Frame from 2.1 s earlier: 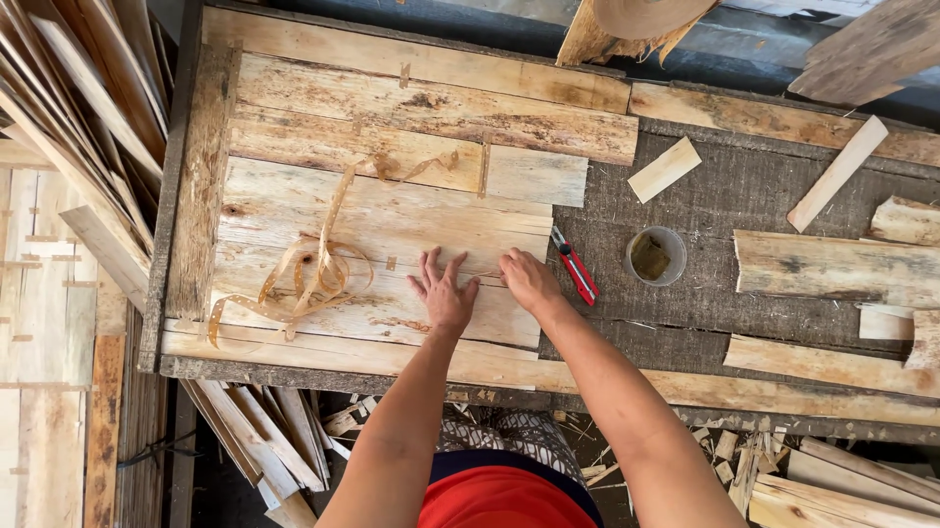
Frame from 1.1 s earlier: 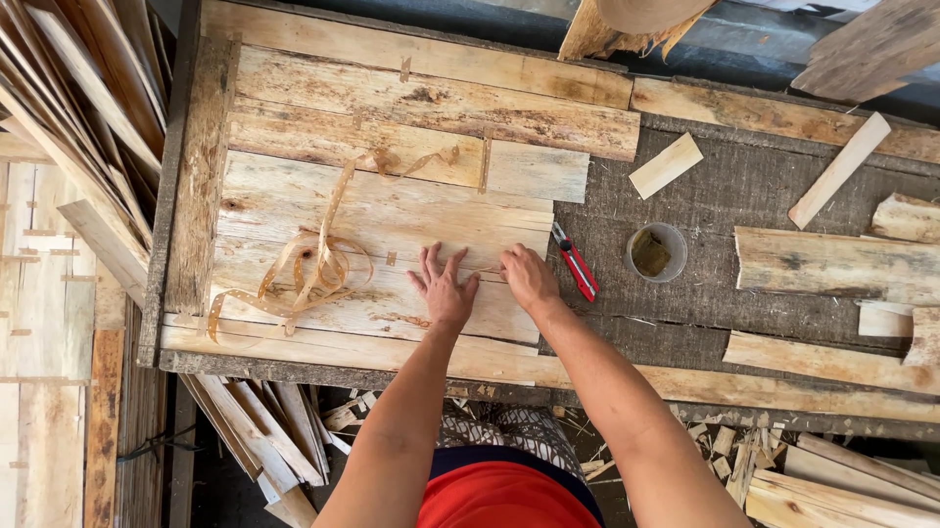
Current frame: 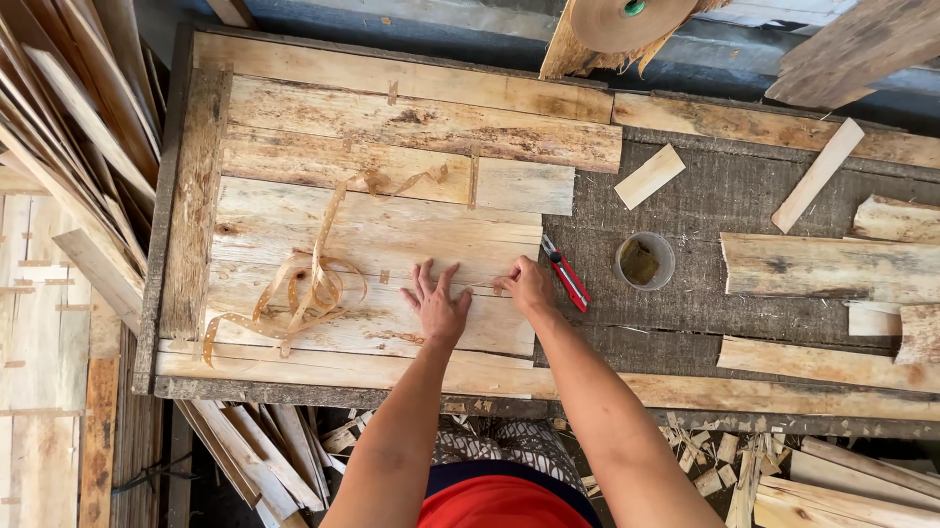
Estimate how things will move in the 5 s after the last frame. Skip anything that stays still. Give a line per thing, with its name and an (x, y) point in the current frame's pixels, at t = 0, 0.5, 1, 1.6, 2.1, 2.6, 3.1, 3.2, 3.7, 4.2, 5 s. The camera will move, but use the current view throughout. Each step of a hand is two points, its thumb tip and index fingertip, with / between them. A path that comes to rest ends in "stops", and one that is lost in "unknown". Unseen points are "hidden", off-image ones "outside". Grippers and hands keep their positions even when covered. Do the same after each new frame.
left hand: (472, 292)/(457, 267) (472, 294)/(457, 267) (471, 294)/(456, 268) (471, 296)/(456, 269) (467, 295)/(460, 256) (484, 245)/(471, 213) (484, 244)/(482, 216) (484, 244)/(483, 216) (487, 249)/(488, 222) (491, 250)/(494, 223) (543, 282)/(543, 255)
right hand: (493, 281)/(515, 278) (495, 295)/(515, 276) (493, 296)/(516, 279) (492, 282)/(513, 278) (495, 281)/(511, 279) (494, 280)/(509, 276) (496, 258)/(513, 225) (489, 263)/(511, 229) (506, 257)/(517, 224) (564, 272)/(577, 252) (555, 296)/(576, 266)

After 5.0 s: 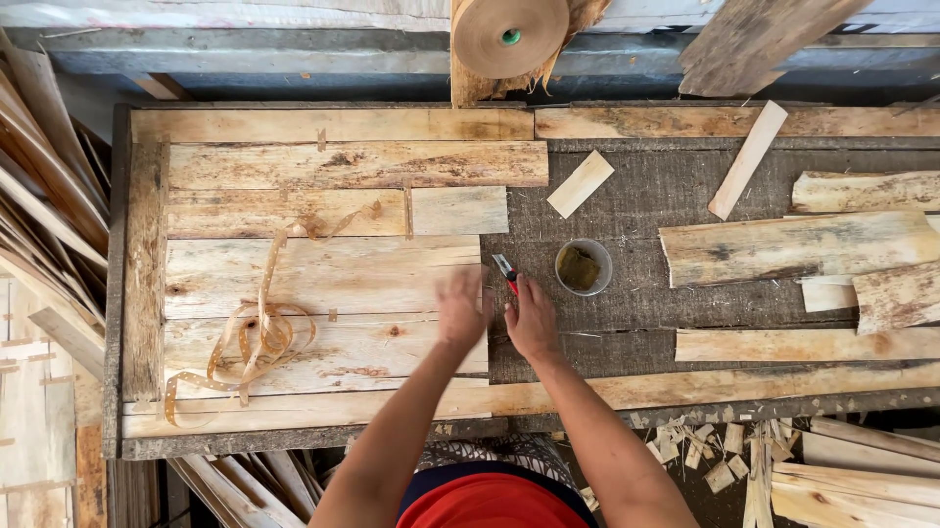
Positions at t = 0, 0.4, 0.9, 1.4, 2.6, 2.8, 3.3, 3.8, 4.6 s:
red utility knife: (513, 285) (527, 294) (527, 294) (527, 294) (527, 294) (515, 288) (527, 294) (609, 256) (542, 238)
left hand: (487, 295)/(485, 268) (746, 527)/(739, 527) (761, 527)/(732, 517) outside outside/(744, 520) (810, 514)/(752, 494) (677, 318)/(657, 328) (537, 278)/(526, 277) (473, 243)/(471, 226)
right hand: (508, 305)/(523, 274) (473, 339)/(474, 303) (483, 358)/(480, 325) (496, 351)/(494, 319) (510, 333)/(505, 302) (512, 324)/(507, 293) (528, 313)/(522, 279) (586, 270)/(601, 273) (531, 259)/(534, 232)

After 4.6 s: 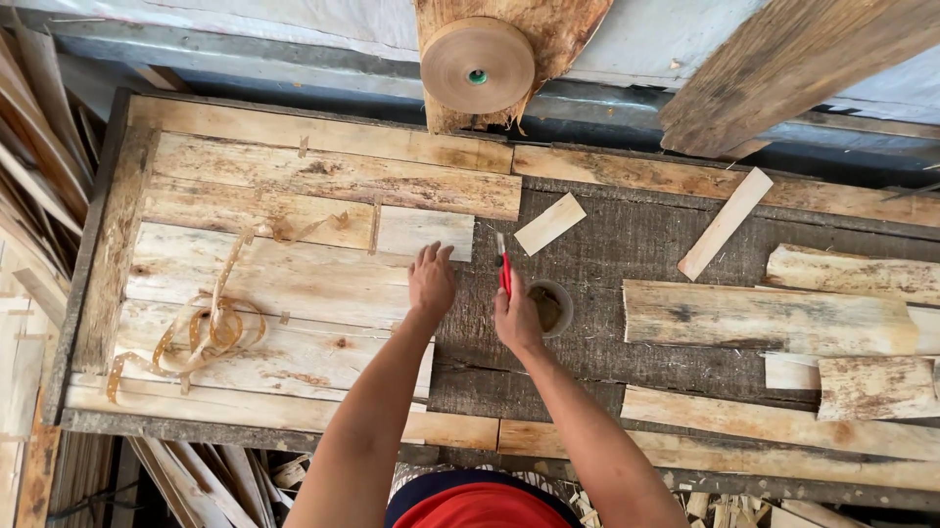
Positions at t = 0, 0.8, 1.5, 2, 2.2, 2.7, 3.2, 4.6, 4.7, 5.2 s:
red utility knife: (504, 273) (476, 247) (467, 259) (466, 270) (467, 273) (477, 264) (474, 240) (487, 214) (488, 218) (475, 247)
left hand: (447, 265)/(449, 247) (443, 257)/(459, 223) (460, 259)/(460, 221) (460, 259)/(461, 221) (459, 260)/(461, 221) (460, 259)/(462, 219) (461, 262)/(458, 213) stops
right hand: (498, 290)/(508, 264) (474, 272)/(491, 237) (462, 288)/(485, 253) (461, 304)/(483, 268) (460, 307)/(483, 271) (474, 292)/(493, 253) (472, 268)/(490, 230) (490, 231)/(494, 211) (491, 239)/(496, 214) (474, 274)/(489, 246)

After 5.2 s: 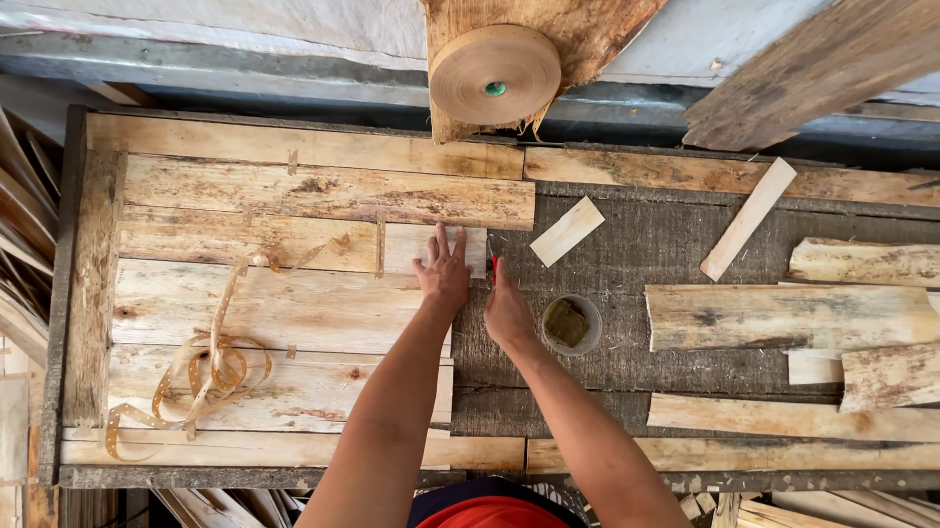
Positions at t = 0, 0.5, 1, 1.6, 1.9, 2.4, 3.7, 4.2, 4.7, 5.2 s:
red utility knife: (495, 267) (510, 322) (502, 324) (594, 234) (605, 220) (605, 254) (497, 360) (494, 357) (493, 355) (486, 348)
short pale veneer piece: (567, 232) (567, 232) (567, 232) (565, 232) (571, 234) (530, 261) (337, 291) stops
left hand: (470, 269)/(461, 227) (443, 259)/(457, 235) (428, 281)/(440, 248) (526, 274)/(533, 254) (536, 280)/(541, 251) (503, 280)/(497, 273) (412, 320)/(405, 287) (422, 307)/(415, 277) (431, 312)/(427, 280) (434, 314)/(428, 282)
right hand: (492, 293)/(505, 260) (514, 338)/(518, 312) (507, 349)/(511, 326) (579, 244)/(588, 243) (602, 224)/(602, 226) (579, 251)/(584, 251) (490, 369)/(504, 356) (488, 367)/(501, 361) (487, 364)/(499, 351) (483, 360)/(496, 347)

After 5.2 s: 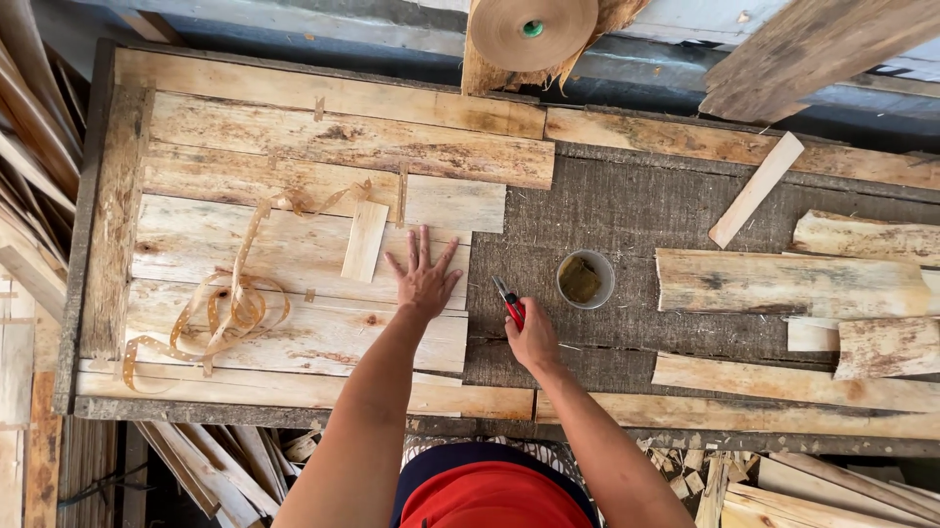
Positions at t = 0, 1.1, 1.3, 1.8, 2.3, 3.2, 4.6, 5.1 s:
left hand: (462, 270)/(457, 239) (458, 275)/(458, 245) (470, 292)/(466, 260) (594, 349)/(590, 338) (611, 356)/(607, 319) (625, 351)/(615, 319) (708, 254)/(690, 233) (710, 247)/(704, 225)
right hand: (507, 317)/(520, 306) (524, 326)/(534, 298) (535, 329)/(544, 301) (614, 344)/(614, 340) (666, 344)/(671, 327) (658, 339)/(671, 324) (749, 260)/(754, 242) (748, 247)/(757, 228)

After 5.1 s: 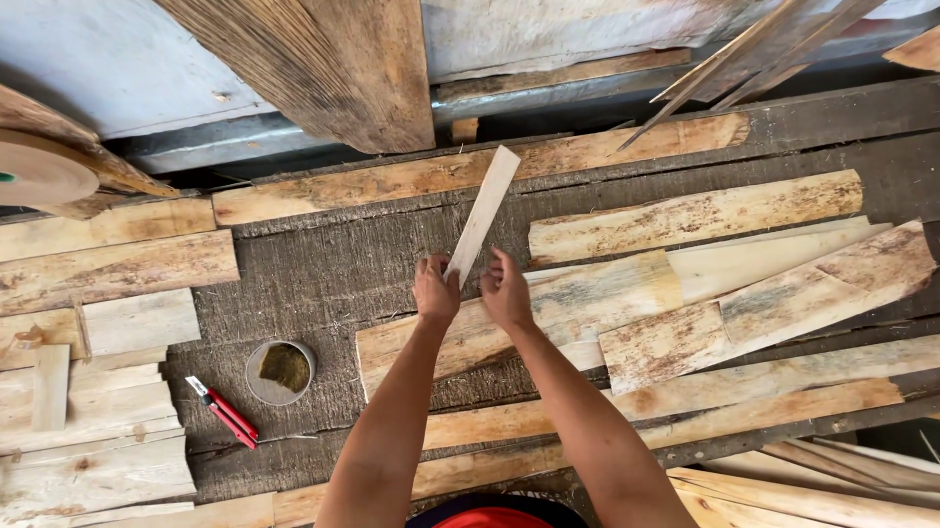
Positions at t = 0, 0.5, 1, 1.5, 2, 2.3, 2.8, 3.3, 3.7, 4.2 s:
narrow pale veneer strip: (482, 216) (492, 314) (498, 335) (485, 342) stops
long mottled veneer strip: (696, 216) (696, 216) (687, 217) (622, 282) (584, 314) (563, 334) (502, 321) (449, 362) (430, 322) (442, 282)
left hand: (456, 280)/(442, 259) (421, 311)/(430, 317) (441, 315)/(440, 319) (443, 315)/(458, 308) (453, 405)/(456, 397) (452, 399)/(456, 407) (430, 370)/(437, 365) (370, 366)/(383, 352) (346, 351)/(369, 344) (371, 345)/(366, 342)
right hand: (482, 275)/(493, 250) (559, 237)/(571, 227) (532, 232)/(530, 231) (467, 337)/(463, 331) (613, 309)/(628, 310) (576, 325)/(578, 317) (521, 389)/(523, 361) (421, 422)/(426, 361) (417, 369)/(403, 316) (422, 321)/(404, 270)

